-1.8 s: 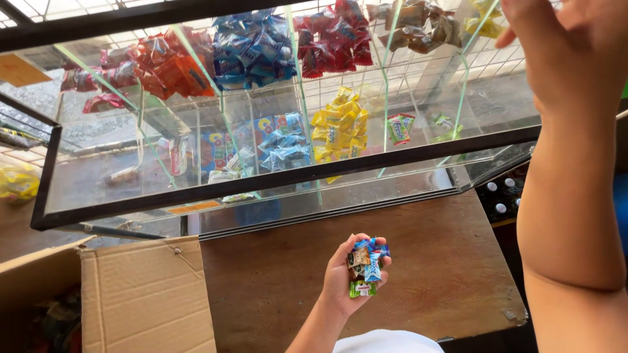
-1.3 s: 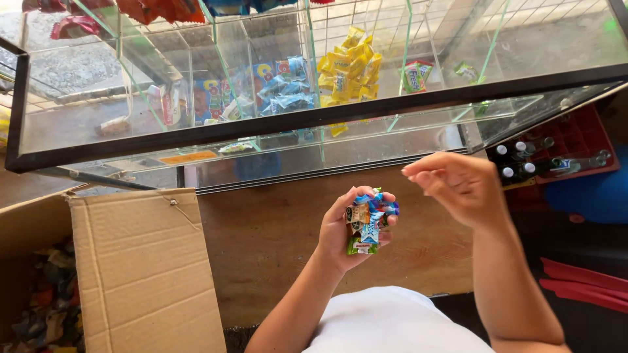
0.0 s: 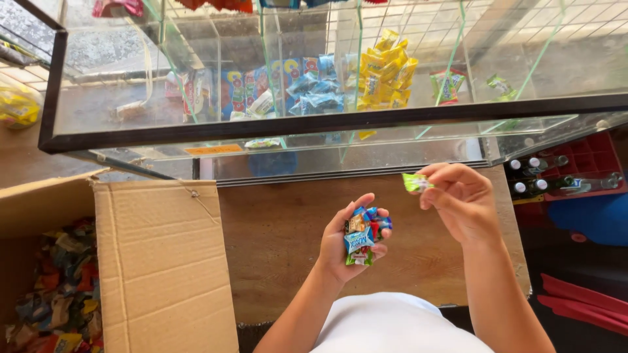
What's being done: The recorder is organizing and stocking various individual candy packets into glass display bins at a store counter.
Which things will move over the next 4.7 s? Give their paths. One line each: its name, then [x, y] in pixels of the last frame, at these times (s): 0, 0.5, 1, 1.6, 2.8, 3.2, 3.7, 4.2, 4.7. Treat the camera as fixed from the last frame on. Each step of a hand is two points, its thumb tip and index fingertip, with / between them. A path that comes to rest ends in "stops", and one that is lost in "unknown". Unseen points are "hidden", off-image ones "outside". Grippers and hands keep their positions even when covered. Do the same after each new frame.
handful of assorted candy packets: [363, 235] [371, 232] [385, 224] [378, 227] [354, 231] [344, 212] [345, 205] [346, 219] [340, 222]
small lime-green candy packet: [416, 182] [530, 127] hidden hidden hidden hidden hidden hidden hidden
blue candy packet: hidden hidden hidden hidden [357, 208] [345, 186] [344, 178] [338, 160] outside
blue candy packet: hidden hidden hidden hidden [369, 212] [360, 192] [362, 193] [363, 195] [354, 199]
light blue mint packet: [359, 240] [366, 236] [381, 229] [374, 243] [352, 243] [341, 228] [341, 224] [341, 236] [335, 238]
red candy packet: hidden hidden hidden [390, 223] [362, 223] [353, 204] [356, 200] [356, 212] [348, 217]
left hand: [351, 204]/[370, 195] [361, 202]/[377, 197] [377, 191]/[400, 184] [366, 196]/[389, 188] [341, 202]/[355, 196] [326, 184]/[345, 172] [325, 169]/[352, 157] [331, 182]/[357, 169] [324, 188]/[346, 174]
right hand: [432, 194]/[433, 181] [516, 146]/[540, 114] [487, 163]/[485, 154] [397, 197]/[395, 192] outside unknown

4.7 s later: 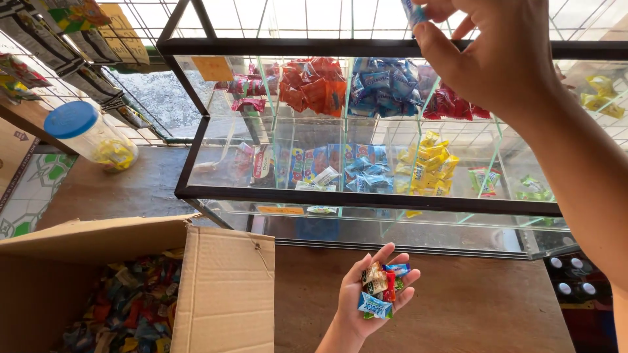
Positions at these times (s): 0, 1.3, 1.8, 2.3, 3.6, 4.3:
handful of assorted candy packets: [381, 290] [381, 292] [379, 295] [379, 282] [382, 281] [405, 285]
blue candy packet: [396, 270] [406, 260] hidden hidden hidden hidden
light blue mint packet: [375, 306] [374, 308] [376, 306] [376, 294] [378, 202] hidden
brown coffee candy packet: hidden hidden hidden [376, 265] [381, 266] [403, 266]
brown coffee candy packet: hidden hidden hidden hidden [378, 279] [406, 280]
red candy packet: [390, 286] [394, 286] [389, 288] [389, 274] [391, 275] [415, 292]
left hand: [369, 254]/[391, 245] [372, 253]/[397, 241] [373, 263]/[386, 257] [373, 252]/[385, 248] [377, 254]/[384, 252] [393, 246]/[418, 260]
right hand: [438, 32]/[431, 23] [419, 269]/[417, 254] [463, 29]/[479, 18] unknown

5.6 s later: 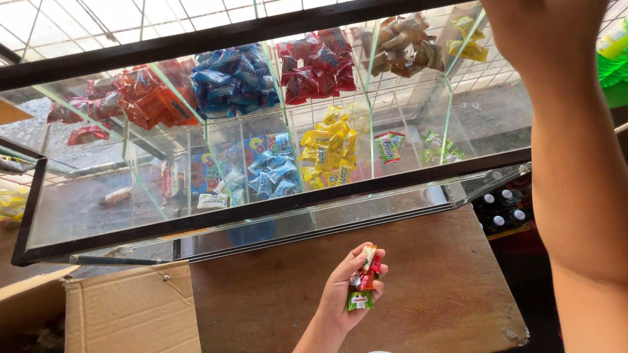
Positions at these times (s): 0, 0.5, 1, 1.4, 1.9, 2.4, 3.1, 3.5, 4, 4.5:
handful of assorted candy packets: [363, 280] [368, 264] [371, 286] [364, 284] [360, 281] [357, 265] [353, 288] [347, 287] [349, 282] [348, 280]
brown coffee candy packet: [367, 257] [377, 237] [393, 261] hidden hidden hidden hidden hidden hidden hidden
red candy packet: [374, 266] [370, 264] [377, 278] [370, 265] [366, 261] [366, 239] [362, 244] [393, 78] hidden hidden
orange candy packet: hidden hidden hidden [371, 281] [368, 277] [359, 265] [356, 279] [352, 273] [356, 264] [360, 262]
pink and white candy packet: hidden hidden hidden [357, 281] [353, 280] [350, 281] [345, 283] [342, 280] [352, 276] [350, 276]
left hand: [361, 252]/[368, 245] [371, 246]/[370, 245] [378, 261]/[379, 255] [355, 260]/[370, 242] [352, 260]/[365, 237] [352, 243]/[353, 227] [351, 256]/[359, 249] [343, 278]/[346, 250] [349, 269]/[349, 237] [341, 275]/[352, 231]

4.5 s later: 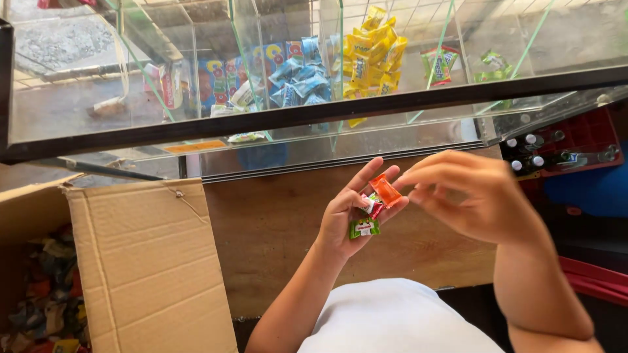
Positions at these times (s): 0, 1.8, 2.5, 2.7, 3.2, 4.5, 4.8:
handful of assorted candy packets: [371, 209] [315, 198] [361, 219] [363, 222] [341, 226] [323, 226] [322, 223]
pink and white candy packet: [373, 205] [313, 174] [377, 191] [379, 194] [350, 198] hidden hidden
green and white candy packet: hidden [319, 192] [365, 211] [365, 213] [343, 215] [325, 204] [323, 199]
left hand: [365, 203]/[380, 159] [315, 183]/[310, 167] [363, 188]/[368, 183] [366, 189]/[372, 185] [337, 194]/[344, 189] [323, 214]/[314, 186] [322, 207]/[319, 187]

